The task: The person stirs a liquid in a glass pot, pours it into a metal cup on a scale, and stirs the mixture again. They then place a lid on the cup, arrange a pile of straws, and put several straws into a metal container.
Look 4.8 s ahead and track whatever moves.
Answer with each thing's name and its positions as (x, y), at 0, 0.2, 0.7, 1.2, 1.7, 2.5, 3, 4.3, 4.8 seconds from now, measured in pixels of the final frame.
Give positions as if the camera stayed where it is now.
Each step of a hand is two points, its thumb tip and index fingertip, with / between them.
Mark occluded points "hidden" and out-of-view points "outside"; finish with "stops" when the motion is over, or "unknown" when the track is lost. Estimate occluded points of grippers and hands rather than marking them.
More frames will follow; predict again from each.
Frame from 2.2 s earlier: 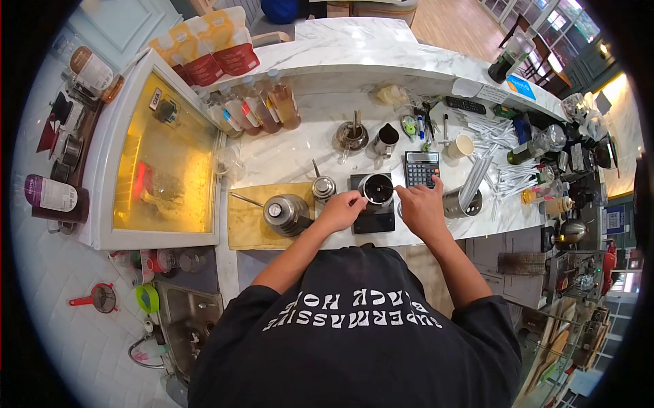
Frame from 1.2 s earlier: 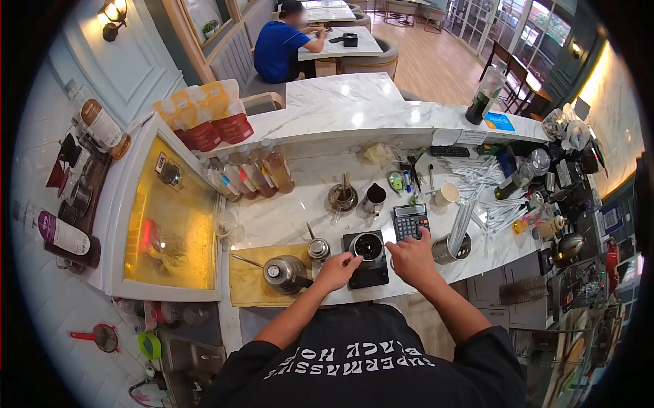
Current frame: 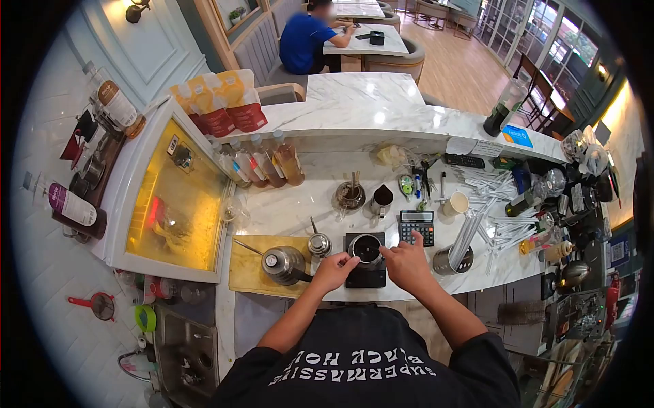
right hand: (390, 257)/(385, 249) (390, 252)/(385, 244) (392, 255)/(388, 247) (388, 250)/(385, 243) (394, 251)/(389, 244) (390, 248)/(387, 244) (390, 253)/(386, 247) (381, 247)/(382, 248) (375, 258)/(376, 258)

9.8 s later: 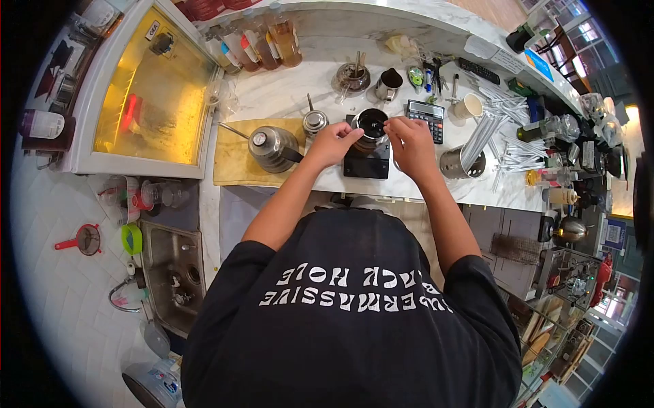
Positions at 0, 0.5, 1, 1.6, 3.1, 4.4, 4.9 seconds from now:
metal spoon: (381, 124) (385, 122) (376, 124) (390, 118) (390, 125) (395, 122) (405, 110)
round metal filter disc: hidden hidden hidden (375, 122) (374, 122) (374, 122) (385, 108)
right hand: (389, 127)/(390, 127) (393, 124)/(395, 124) (385, 129)/(383, 127) (404, 113)/(410, 117) (408, 129)/(406, 130) (416, 121)/(415, 124) (432, 110)/(430, 112)

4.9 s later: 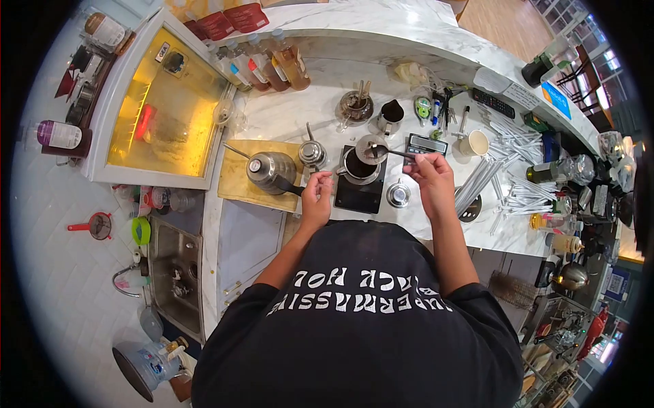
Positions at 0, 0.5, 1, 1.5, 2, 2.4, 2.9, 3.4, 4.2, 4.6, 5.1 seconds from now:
metal spoon: (392, 152) (413, 118) (410, 118) (410, 119) (409, 120) (410, 120) (408, 117) (408, 118) (408, 120) (408, 122) (406, 116)
round metal filter disc: (371, 149) (396, 112) stops
right hand: (420, 154)/(419, 155) (433, 120)/(433, 124) (424, 121)/(424, 124) (425, 123)/(424, 126) (424, 124)/(424, 125) (425, 124)/(425, 125) (423, 122)/(423, 124) (423, 122)/(422, 124) (425, 125)/(424, 125) (425, 128)/(425, 128) (423, 121)/(422, 122)

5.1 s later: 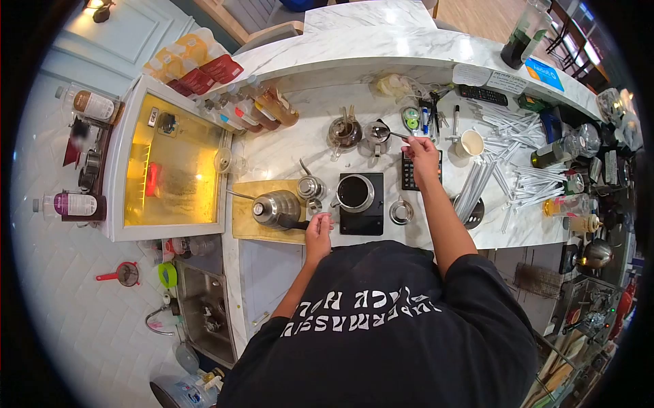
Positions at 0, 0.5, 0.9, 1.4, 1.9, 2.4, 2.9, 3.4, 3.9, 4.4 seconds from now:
metal spoon: (392, 134) (396, 134) (396, 135) (408, 139) (380, 181) (359, 196) (356, 199) (353, 199) stops
left hand: (325, 214)/(330, 213) (326, 213)/(332, 211) (326, 212)/(332, 212) (326, 212)/(332, 212) (325, 207)/(322, 200) (336, 198)/(334, 204) stops
right hand: (410, 134)/(410, 135) (413, 136)/(413, 137) (413, 137)/(412, 137) (428, 142)/(427, 143) (401, 185)/(403, 182) (365, 202)/(365, 200) (367, 206)/(363, 204) (363, 212)/(359, 209) (357, 212)/(359, 212) (363, 213)/(357, 211)

